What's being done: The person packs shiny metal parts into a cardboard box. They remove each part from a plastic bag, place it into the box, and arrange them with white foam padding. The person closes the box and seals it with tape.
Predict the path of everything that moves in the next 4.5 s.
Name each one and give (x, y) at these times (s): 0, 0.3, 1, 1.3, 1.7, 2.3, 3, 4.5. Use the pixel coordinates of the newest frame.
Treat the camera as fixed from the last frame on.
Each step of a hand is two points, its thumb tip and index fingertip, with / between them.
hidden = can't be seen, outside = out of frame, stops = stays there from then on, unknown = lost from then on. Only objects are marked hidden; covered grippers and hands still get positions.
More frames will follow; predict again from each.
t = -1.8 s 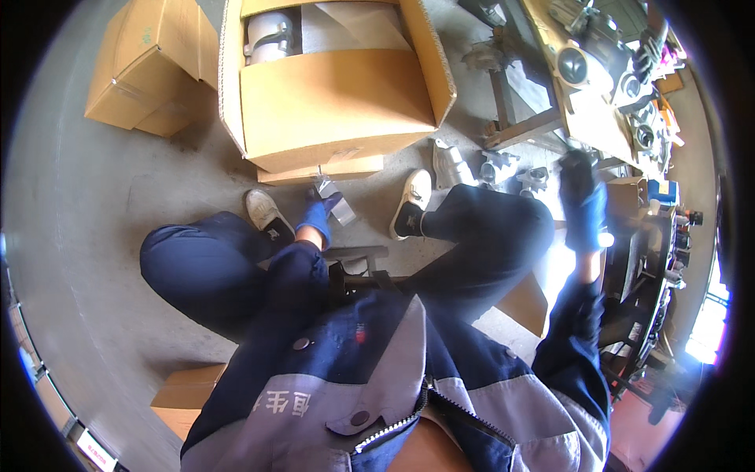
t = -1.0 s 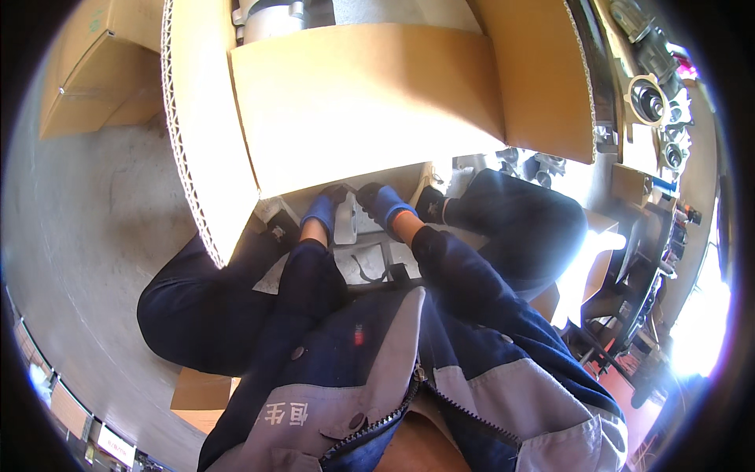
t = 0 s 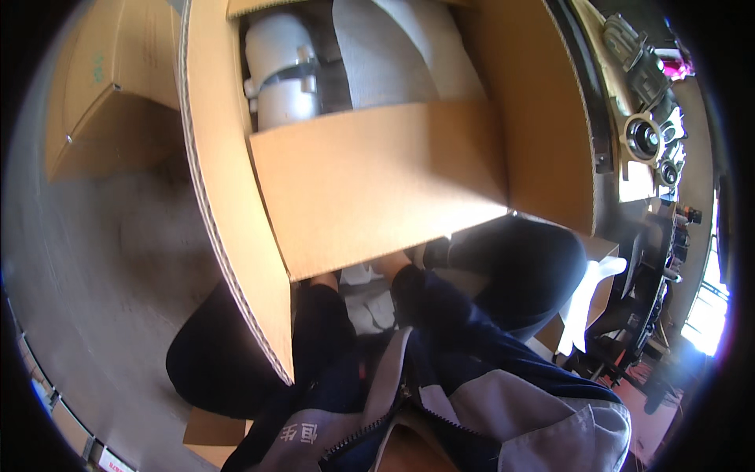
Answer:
cardboard box of metal parts with foam padding: (377, 147) (377, 147) (377, 147) (320, 84) (334, 90) (355, 101) (364, 118) (364, 118)
roll of clear packing tape: (357, 274) (338, 276) (247, 282) (59, 109) outside outside hidden hidden
thin dark cutter blade: hidden hidden hidden hidden outside (327, 137) hidden outside
left hand: (333, 226)/(333, 220) (320, 228)/(321, 222) (186, 207)/(194, 189) (84, 61)/(115, 27) outside outside outside outside
right hand: (346, 244)/(345, 232) (352, 237)/(351, 228) (558, 142)/(555, 123) (488, 29)/outside (429, 14)/outside (368, 139)/(354, 98) (395, 0)/outside outside

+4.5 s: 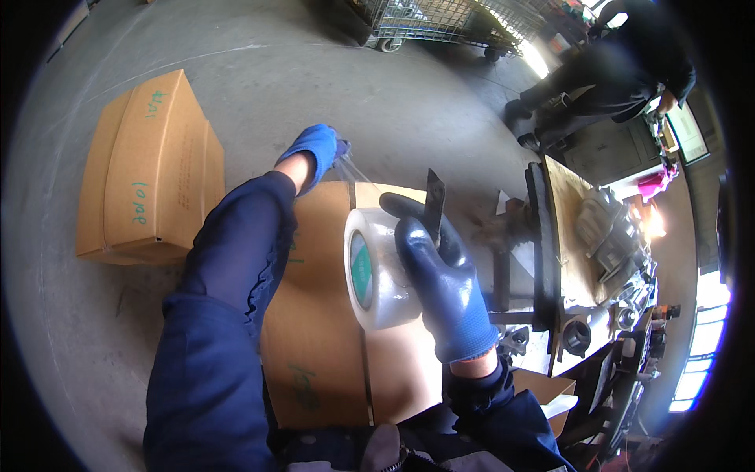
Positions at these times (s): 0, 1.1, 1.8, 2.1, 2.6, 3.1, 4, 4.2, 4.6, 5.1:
roll of clear packing tape: (382, 269) (396, 276) (367, 469) outside (378, 467) (374, 441) (358, 447) (377, 449) (377, 449) (356, 420)
thin dark cutter blade: (434, 206) (406, 235) (446, 355) (437, 446) (406, 446) (383, 415) (372, 405) (425, 419) (438, 406) (345, 394)
left hand: (346, 146)/(336, 147) (348, 165)/(348, 161) (381, 171)/(364, 165) (347, 145)/(358, 143) (357, 153)/(349, 147) (389, 188)/(379, 131) (357, 386)/(377, 336) (352, 386)/(376, 339) (352, 378)/(372, 359) (360, 395)/(348, 374)
right hand: (403, 224)/(390, 200) (364, 272)/(379, 199) (399, 378)/(391, 335) (396, 462)/(392, 428) (385, 452)/(379, 433) (365, 416)/(363, 406) (364, 407)/(363, 392) (406, 420)/(408, 408) (425, 414)/(415, 395) (344, 409)/(343, 392)

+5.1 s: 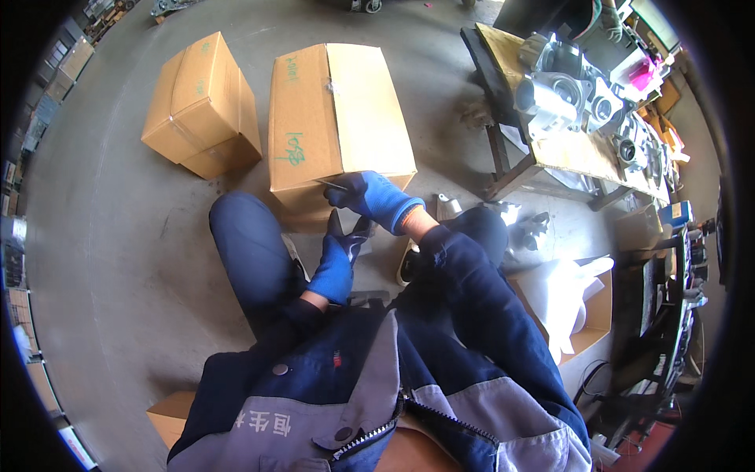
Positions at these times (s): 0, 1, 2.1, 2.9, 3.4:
thin dark cutter blade: (334, 184) (368, 192) hidden hidden hidden
left hand: (360, 223)/(351, 208) (355, 219)/(360, 214) (350, 209)/(361, 209) (345, 198)/(355, 198) (351, 218)/(351, 217)
right hand: (332, 196)/(334, 189) (360, 206)/(361, 206) (353, 216)/(352, 211) (339, 208)/(341, 197) (338, 207)/(340, 203)

